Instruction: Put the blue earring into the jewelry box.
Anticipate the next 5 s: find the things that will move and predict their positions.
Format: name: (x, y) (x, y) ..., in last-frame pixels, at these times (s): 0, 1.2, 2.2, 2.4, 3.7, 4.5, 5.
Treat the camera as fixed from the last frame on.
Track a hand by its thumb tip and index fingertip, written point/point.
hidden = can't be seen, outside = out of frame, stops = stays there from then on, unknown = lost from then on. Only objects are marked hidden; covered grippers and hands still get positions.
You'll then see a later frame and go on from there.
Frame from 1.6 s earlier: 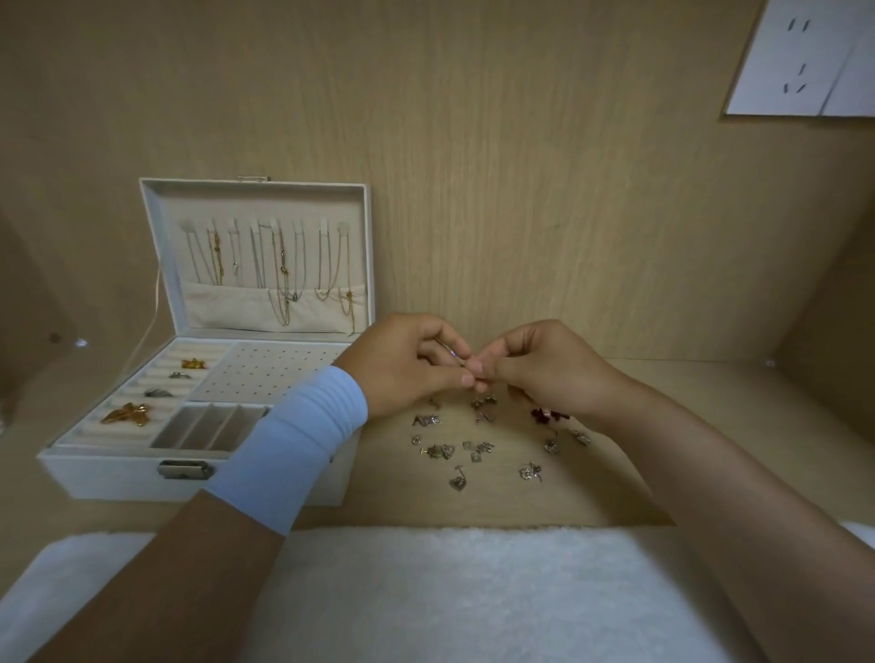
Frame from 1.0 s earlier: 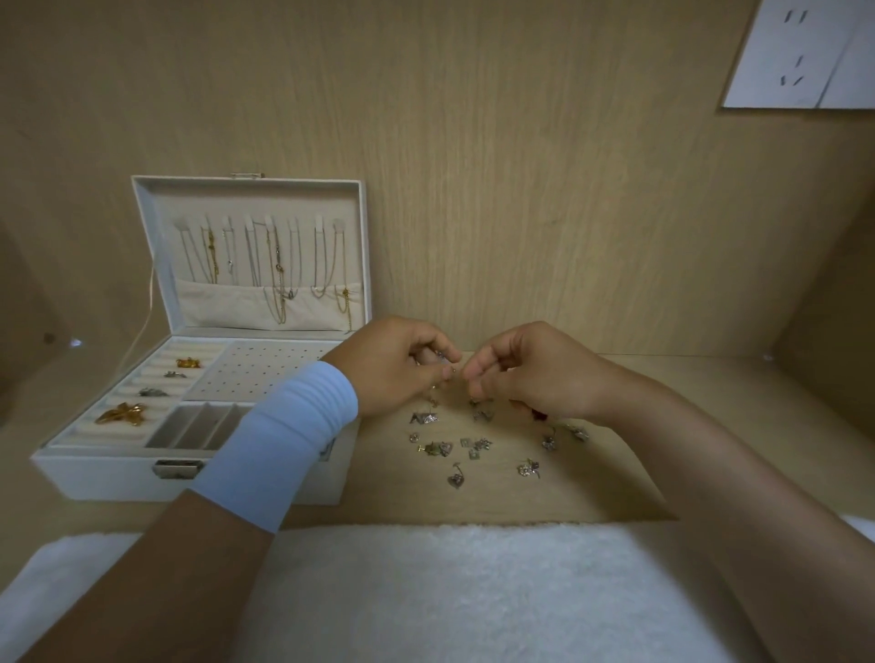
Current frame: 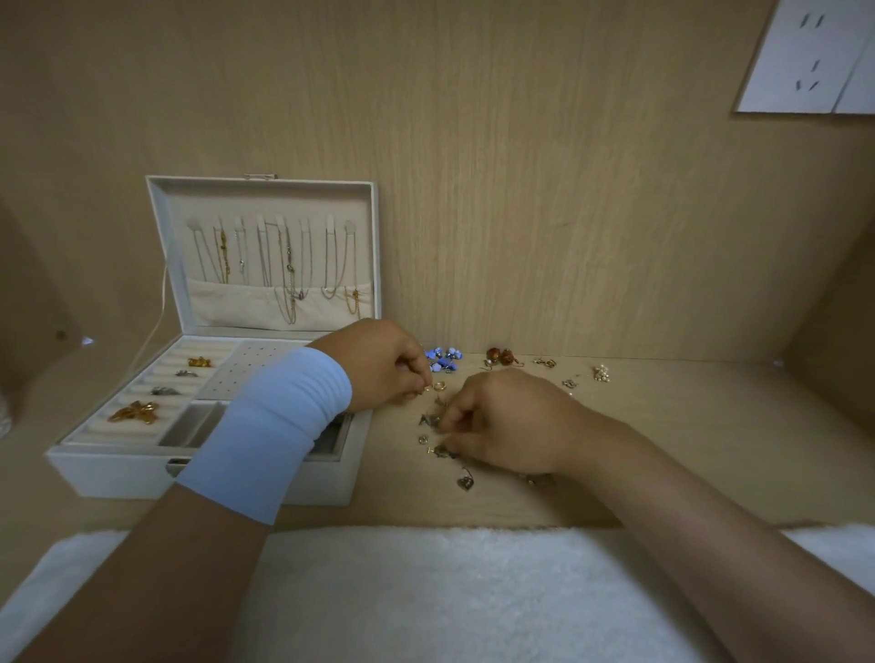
dark bronze earring: (455, 452) (455, 452) (448, 456) (446, 456) (435, 440) stops
small crystal stud earring: hidden hidden hidden hidden hidden (492, 447) (498, 394)
left hand: (426, 379)/(436, 384) (458, 387)/(463, 381) (429, 438)/(431, 438) (446, 452)/(451, 451) (432, 426)/(440, 420) (454, 475)/(459, 466) (482, 424)/(472, 407)
right hand: (447, 439)/(438, 434) (491, 362)/(486, 366) (466, 410)/(462, 419) (469, 416)/(470, 430) (486, 395)/(476, 389) (491, 446)/(489, 445) (490, 387)/(493, 400)

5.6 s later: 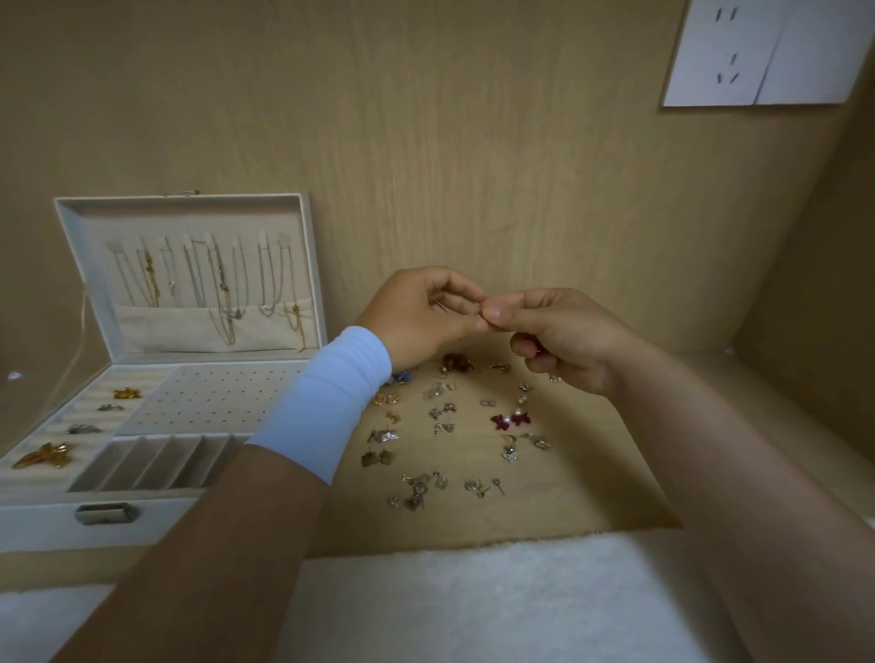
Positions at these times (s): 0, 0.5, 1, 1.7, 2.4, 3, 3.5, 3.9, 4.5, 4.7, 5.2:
silver stud earring with long post: (496, 484) (496, 484) (496, 484) (496, 484) (496, 484) (496, 484) (496, 484) (496, 484) (499, 485) (497, 483) (488, 422)
small crystal stud earring: (483, 313) (494, 325) (486, 336) (486, 375) (487, 387) hidden hidden hidden hidden hidden hidden
left hand: (490, 325)/(484, 303) (497, 332)/(498, 325) (490, 347)/(488, 335) (481, 380)/(490, 373) (483, 377)/(482, 376) (462, 436)/(471, 432) (480, 438)/(487, 433) (527, 449)/(525, 441) (460, 468)/(469, 465) (466, 470)/(478, 465) (496, 491)/(498, 487)
right hand: (484, 316)/(479, 319) (536, 351)/(526, 346) (518, 385)/(524, 384) (498, 377)/(498, 385) (502, 375)/(505, 385) (530, 424)/(497, 440) (528, 425)/(518, 422) (541, 442)/(530, 437) (499, 486)/(488, 477) (493, 483)/(490, 472) (492, 420)/(497, 432)

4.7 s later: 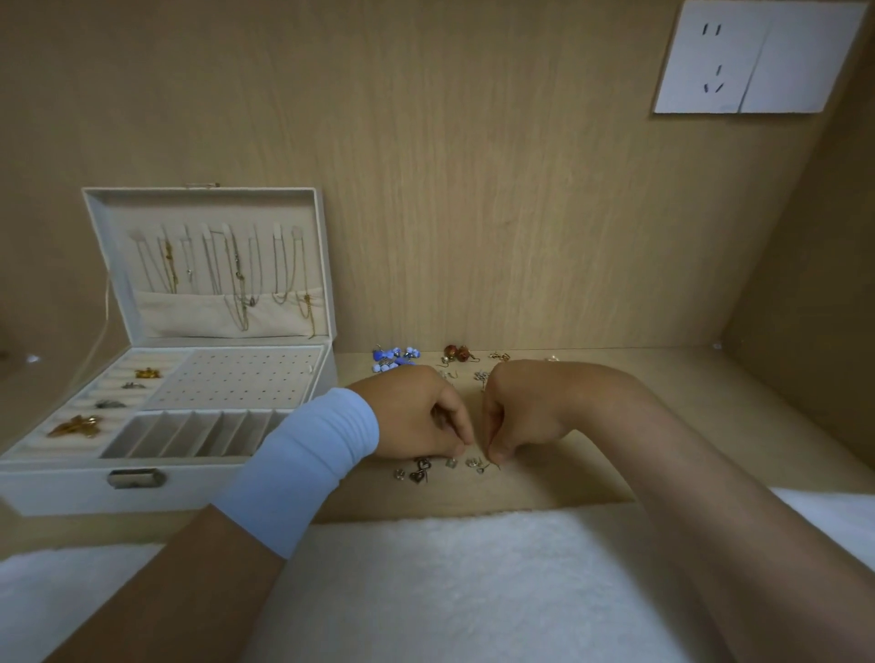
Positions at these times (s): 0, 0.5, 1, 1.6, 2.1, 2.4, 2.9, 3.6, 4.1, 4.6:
silver stud earring with long post: (494, 462) (486, 406) hidden hidden hidden hidden hidden hidden hidden hidden
small silver stud earring: (480, 468) (479, 466) (477, 464) (435, 404) (403, 400) (388, 392) (416, 416) hidden hidden hidden
left hand: (466, 448)/(476, 443) (493, 467)/(495, 464) (478, 471)/(482, 458) (431, 408)/(440, 401) (399, 407)/(415, 399) (387, 396)/(399, 394) (413, 420)/(423, 412) (419, 437)/(413, 426) (410, 468)/(405, 455) (397, 483)/(400, 472)
right hand: (490, 460)/(487, 451) (489, 403)/(494, 415) (481, 438)/(477, 434) (474, 428)/(474, 433) (433, 414)/(429, 418) (394, 477)/(393, 473) (437, 409)/(437, 405) (428, 438)/(422, 433) (432, 471)/(421, 464) (423, 467)/(415, 459)

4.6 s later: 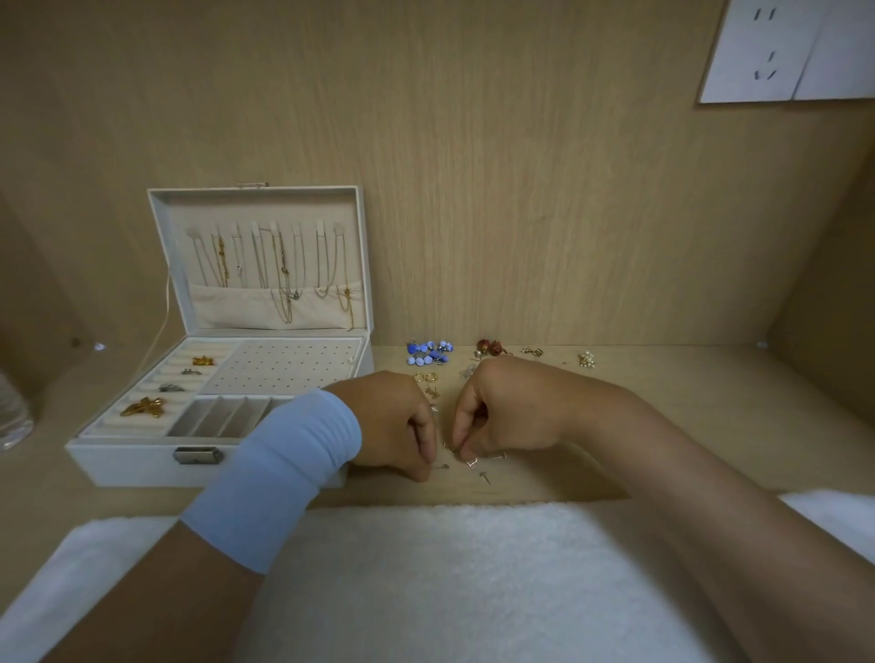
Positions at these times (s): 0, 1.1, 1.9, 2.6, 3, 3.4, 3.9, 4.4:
left hand: (434, 470)/(436, 460) (442, 462)/(447, 458) (435, 436)/(442, 435) (469, 410)/(484, 402) (460, 436)/(473, 433) (483, 416)/(484, 400) (484, 438)/(484, 439) (480, 454)/(489, 453)
right hand: (459, 456)/(452, 448) (477, 415)/(473, 416) (478, 395)/(470, 394) (507, 424)/(501, 416) (472, 452)/(477, 443) (488, 382)/(495, 391) (508, 445)/(517, 436) (500, 458)/(495, 449)

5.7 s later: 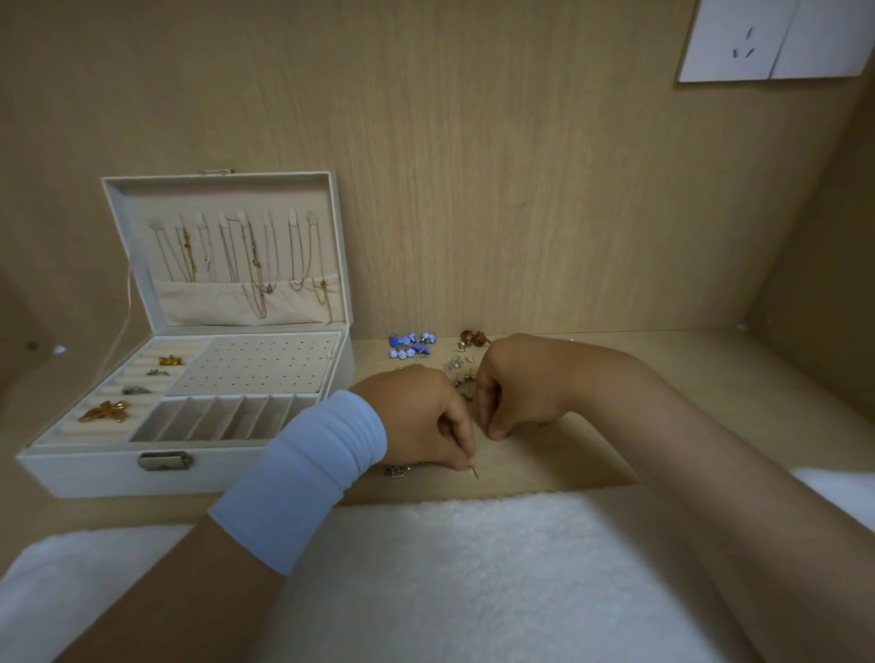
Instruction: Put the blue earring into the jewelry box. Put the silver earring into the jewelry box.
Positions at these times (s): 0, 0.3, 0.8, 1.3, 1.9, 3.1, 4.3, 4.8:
thin gold stud earring: (474, 470) (474, 470) (465, 474) (459, 467) (435, 351) (295, 349) (279, 310) (286, 329)
left hand: (472, 461)/(477, 454) (464, 456)/(468, 452) (412, 382)/(414, 386) (396, 382)/(403, 385) (411, 378)/(412, 378) (242, 313)/(246, 311) (268, 312)/(286, 313) (276, 324)/(294, 326)
right hand: (491, 436)/(483, 428) (464, 465)/(474, 451) (461, 473)/(455, 460) (461, 451)/(457, 467) (441, 359)/(444, 376) (297, 349)/(294, 355) (273, 314)/(274, 308) (274, 343)/(270, 322)

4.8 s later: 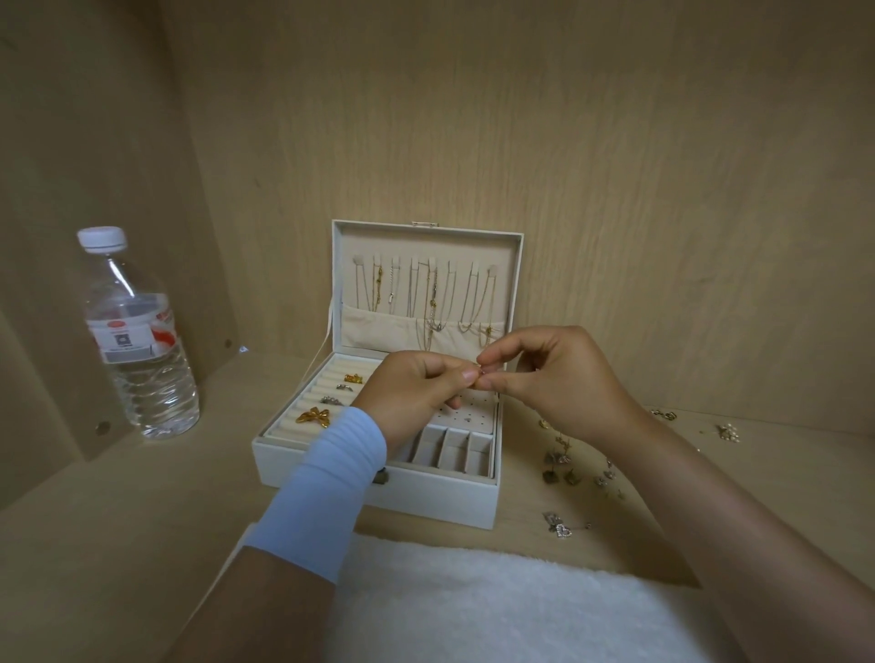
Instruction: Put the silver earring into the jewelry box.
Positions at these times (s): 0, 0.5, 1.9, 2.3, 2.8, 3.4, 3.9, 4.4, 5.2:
silver heart earring: (558, 526) (558, 526) (553, 525) (556, 524) (549, 512) (474, 431) hidden hidden hidden
thin gold stud earring: (479, 370) (481, 414) hidden hidden hidden hidden hidden hidden hidden
left hand: (472, 365)/(484, 369) (474, 414)/(479, 412) (568, 503)/(563, 501) (566, 498)/(561, 500) (481, 422)/(484, 426) (469, 426)/(477, 422) (519, 424)/(522, 421) (558, 446)/(558, 425) (514, 400)/(529, 394)
right hand: (475, 383)/(478, 364) (486, 414)/(484, 413) (554, 533)/(568, 517) (558, 529)/(566, 515) (555, 506)/(557, 517) (472, 434)/(475, 429) (546, 427)/(545, 435) (550, 446)/(558, 459) (569, 482)/(572, 474)

